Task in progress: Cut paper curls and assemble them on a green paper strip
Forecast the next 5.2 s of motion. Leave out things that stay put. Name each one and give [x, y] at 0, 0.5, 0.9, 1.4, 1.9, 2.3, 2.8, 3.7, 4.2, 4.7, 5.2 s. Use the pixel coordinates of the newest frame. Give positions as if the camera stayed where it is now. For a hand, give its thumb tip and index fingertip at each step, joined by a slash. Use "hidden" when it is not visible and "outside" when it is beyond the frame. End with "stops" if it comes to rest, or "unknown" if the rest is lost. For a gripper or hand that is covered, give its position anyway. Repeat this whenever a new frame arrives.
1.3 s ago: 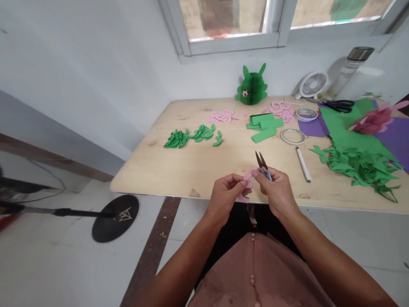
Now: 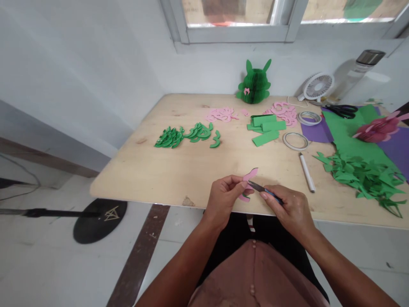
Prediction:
right hand: [263, 194]/[259, 194] [263, 195]/[259, 193] [263, 194]/[258, 198] [264, 196]/[258, 200] [264, 198]/[260, 200] [265, 197]/[261, 200] [265, 198]/[260, 200] [265, 196]/[261, 195] [265, 196]/[262, 195] [264, 196]/[260, 196] [271, 189]/[264, 194]

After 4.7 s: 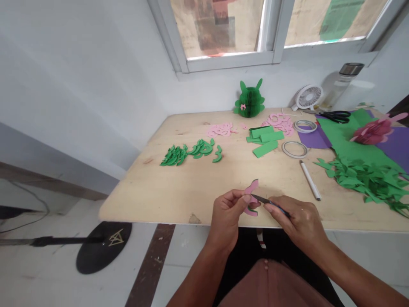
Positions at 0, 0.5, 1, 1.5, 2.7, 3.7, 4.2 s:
pink and green curved paper cutout: [249, 195] [251, 196] [259, 203] [259, 201] [253, 198] [253, 201] [255, 201]
blue-handled thread snips: [269, 203] [275, 197] [273, 183] [272, 183] [270, 204] [274, 206] [274, 205]
left hand: [254, 196]/[254, 199] [255, 196]/[253, 199] [261, 201]/[260, 205] [260, 198]/[257, 197] [255, 194]/[254, 197] stops
right hand: [268, 206]/[265, 207] [274, 198]/[269, 205] [260, 189]/[263, 193] [261, 190]/[265, 195] [270, 205]/[270, 217] [272, 207]/[273, 219] [272, 207]/[273, 218]

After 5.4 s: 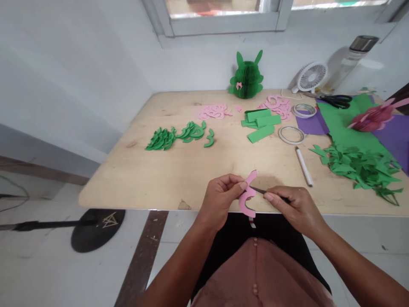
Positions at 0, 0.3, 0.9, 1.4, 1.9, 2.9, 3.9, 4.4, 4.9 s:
pink and green curved paper cutout: [247, 191] [247, 191] [246, 192] [246, 188] [252, 195] [250, 200] [251, 201] [251, 200] [251, 196]
blue-handled thread snips: [267, 194] [267, 194] [267, 194] [270, 189] [270, 172] [272, 199] [274, 199] [275, 199] [279, 195]
left hand: [251, 184]/[247, 187] [249, 185]/[246, 187] [249, 184]/[246, 187] [248, 183]/[244, 185] [255, 189]/[252, 193] [252, 191]/[250, 195] [255, 192]/[252, 195] [255, 191]/[252, 195] [254, 188]/[252, 193]
right hand: [265, 196]/[265, 205] [264, 196]/[263, 205] [265, 196]/[263, 204] [269, 191]/[264, 198] [258, 176]/[259, 183] [269, 203]/[264, 206] [270, 203]/[269, 207] [271, 204]/[270, 206] [274, 199]/[272, 202]

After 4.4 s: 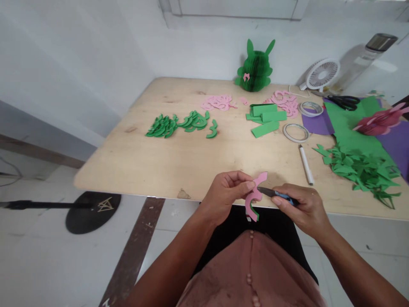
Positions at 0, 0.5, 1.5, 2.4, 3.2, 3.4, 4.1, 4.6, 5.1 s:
pink and green curved paper cutout: [254, 194] [254, 190] [254, 190] [253, 190] [331, 197] [376, 209] [382, 210] [306, 191] [263, 200]
blue-handled thread snips: [276, 194] [280, 191] [275, 194] [289, 178] [383, 191] outside outside [349, 202] [280, 225]
left hand: [259, 185]/[255, 189] [258, 182]/[255, 187] [258, 184]/[255, 187] [255, 183]/[253, 188] [309, 273]/[316, 231] [268, 195]/[267, 174] [299, 243]/[300, 217] [283, 206]/[292, 218] [272, 198]/[266, 204]
right hand: [272, 199]/[270, 201] [275, 195]/[272, 198] [271, 197]/[268, 204] [285, 181]/[274, 179] [349, 187]/[365, 207] [406, 198]/outside [406, 205]/outside [322, 190]/[320, 192] [275, 218]/[270, 210]

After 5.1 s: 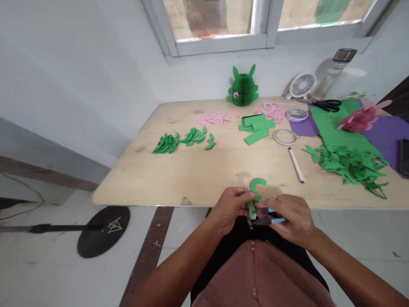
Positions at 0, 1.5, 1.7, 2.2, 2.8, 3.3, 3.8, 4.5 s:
pink and green curved paper cutout: [253, 197] [250, 184] [250, 184] [253, 181] [252, 181] [251, 180] [251, 181] [248, 179]
blue-handled thread snips: [268, 217] [267, 164] stops
left hand: [260, 194]/[258, 201] [256, 181]/[259, 188] [255, 181]/[258, 188] [251, 183]/[254, 189] [254, 188]/[251, 192] [255, 187]/[252, 189] [253, 182]/[252, 185] [250, 180]/[249, 183]
right hand: [266, 213]/[261, 206] [256, 169]/[256, 175] [257, 169]/[257, 175] [258, 167]/[258, 171] [259, 168]/[259, 171] [257, 167]/[258, 171] [256, 168]/[257, 172] [253, 176]/[253, 182]

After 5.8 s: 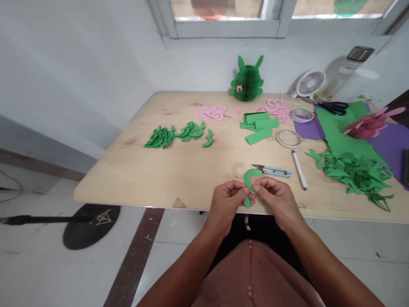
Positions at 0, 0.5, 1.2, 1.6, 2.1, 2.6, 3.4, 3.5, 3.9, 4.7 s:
pink and green curved paper cutout: [249, 187] [247, 188] [248, 190] [247, 190] [248, 193] [249, 194] [249, 196] [249, 196] [252, 192] [252, 192]
left hand: [253, 188]/[251, 192] [249, 180]/[246, 177] [250, 182]/[249, 179] [249, 181]/[247, 180] [251, 184]/[249, 183] [251, 184]/[249, 184] [251, 185]/[249, 186] [251, 185]/[249, 186] [254, 194]/[252, 192] [252, 199]/[251, 202]
right hand: [252, 186]/[255, 192] [250, 188]/[253, 192] [254, 187]/[248, 186] [257, 186]/[251, 186] [257, 181]/[255, 185] [258, 181]/[256, 186] [258, 181]/[256, 187] [257, 182]/[256, 187] [261, 179]/[261, 185] [261, 178]/[262, 180]

